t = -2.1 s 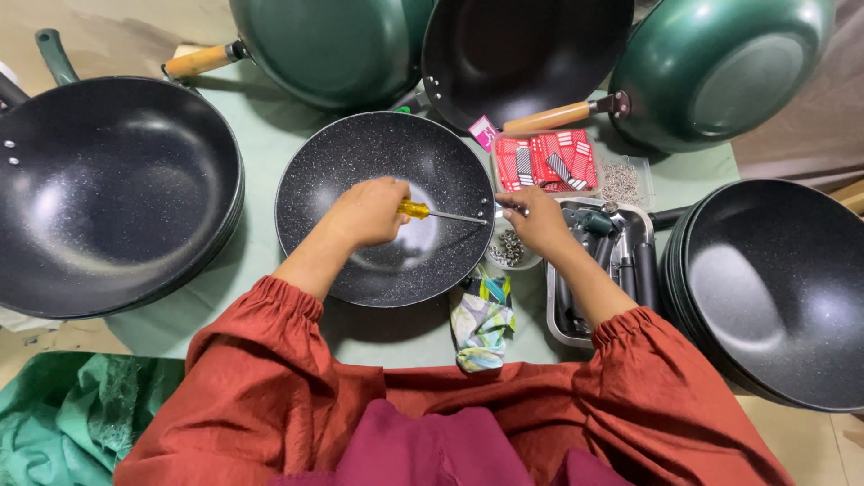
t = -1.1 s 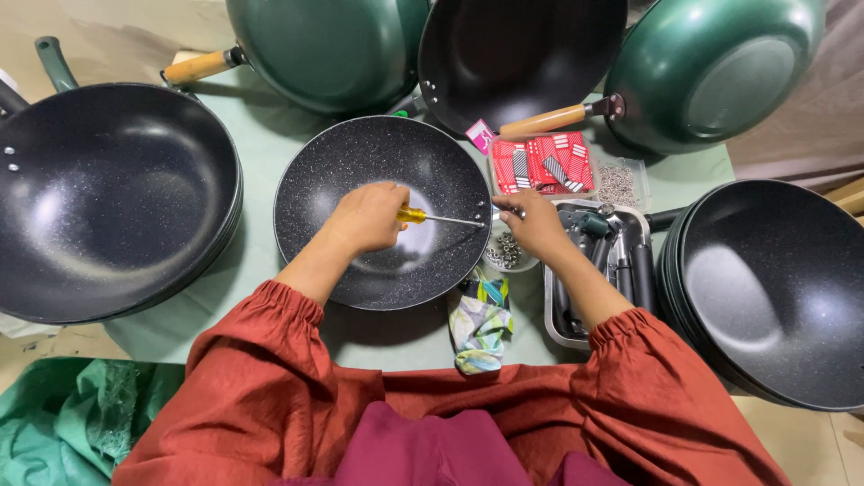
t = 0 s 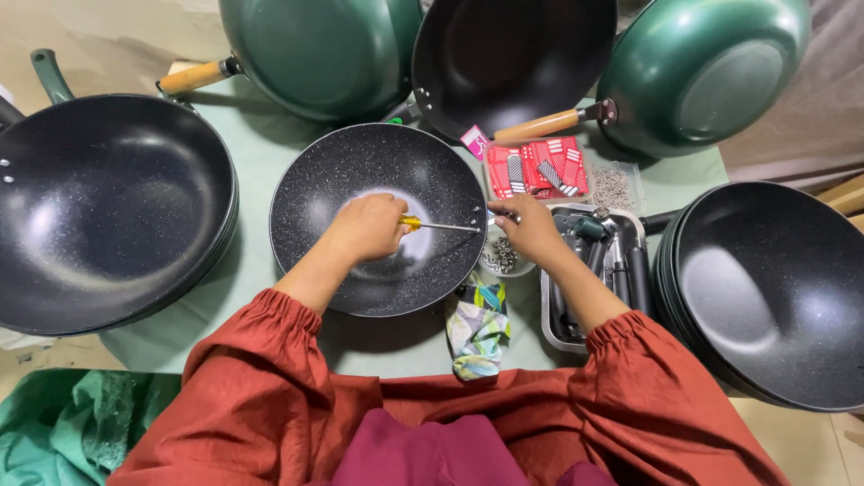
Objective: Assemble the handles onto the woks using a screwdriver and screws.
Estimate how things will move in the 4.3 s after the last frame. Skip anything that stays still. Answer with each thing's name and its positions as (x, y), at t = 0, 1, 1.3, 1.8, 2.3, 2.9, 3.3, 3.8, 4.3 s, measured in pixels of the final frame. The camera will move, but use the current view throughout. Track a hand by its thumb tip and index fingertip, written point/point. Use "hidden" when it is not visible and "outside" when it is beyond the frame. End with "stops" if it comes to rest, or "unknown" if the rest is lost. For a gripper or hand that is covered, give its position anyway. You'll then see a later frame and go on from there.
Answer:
yellow-handled screwdriver: (414, 223) (413, 223) (414, 220) (413, 221) (413, 221) (417, 218) (411, 209) (491, 323) (527, 324)
left hand: (407, 229)/(400, 215) (408, 234)/(402, 218) (407, 230)/(401, 214) (407, 228)/(403, 213) (408, 229)/(402, 218) (406, 227)/(405, 212) (399, 225)/(396, 208) (490, 344)/(473, 333) (540, 336)/(509, 331)
right hand: (498, 221)/(488, 207) (496, 222)/(486, 207) (496, 222)/(487, 207) (495, 222)/(486, 207) (496, 220)/(487, 206) (494, 221)/(486, 207) (493, 221)/(486, 205) (567, 178)/(563, 162) (611, 186)/(603, 174)

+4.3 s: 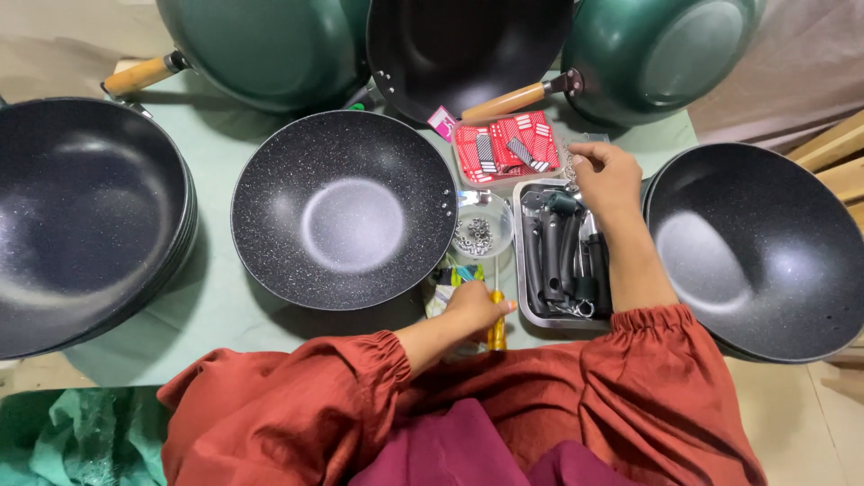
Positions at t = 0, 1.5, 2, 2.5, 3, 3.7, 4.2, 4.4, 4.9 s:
yellow-handled screwdriver: (497, 305) (516, 307) stops
black wok handle: hidden hidden hidden hidden (505, 215) (467, 185) (470, 184) (479, 193) (464, 172)
left hand: (521, 314)/(492, 312) (570, 210)/(589, 223) (555, 204)/(589, 219) (536, 169)/(568, 172) (501, 163)/(518, 173) (466, 201)/(469, 177) (477, 196)/(487, 161) (483, 204)/(491, 172) (470, 184)/(461, 145)
right hand: (581, 159)/(573, 147) (597, 216)/(601, 218) (586, 207)/(588, 209) (577, 165)/(580, 166) (518, 158)/(515, 152) (505, 190)/(476, 165) (490, 192)/(478, 166) (486, 197)/(477, 171) (475, 194)/(466, 166)

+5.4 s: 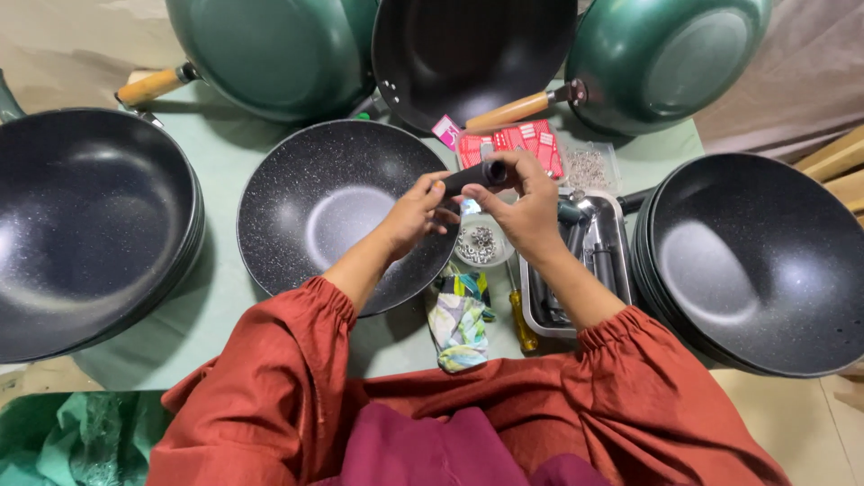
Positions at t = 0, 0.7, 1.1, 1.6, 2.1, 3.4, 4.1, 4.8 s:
black wok handle: (475, 177) (454, 207) (460, 189) (511, 176) (500, 197) (528, 199) (533, 219) (534, 221)
left hand: (440, 180)/(451, 175) (436, 183)/(456, 178) (444, 172)/(433, 166) (478, 200)/(478, 182) (471, 234)/(474, 209) (477, 236)/(476, 218) stops
right hand: (465, 188)/(490, 156) (442, 223)/(453, 192) (484, 208)/(479, 179) (512, 205)/(512, 180) (483, 224)/(495, 210) (520, 220)/(517, 189) (526, 235)/(518, 212) (529, 236)/(519, 208)

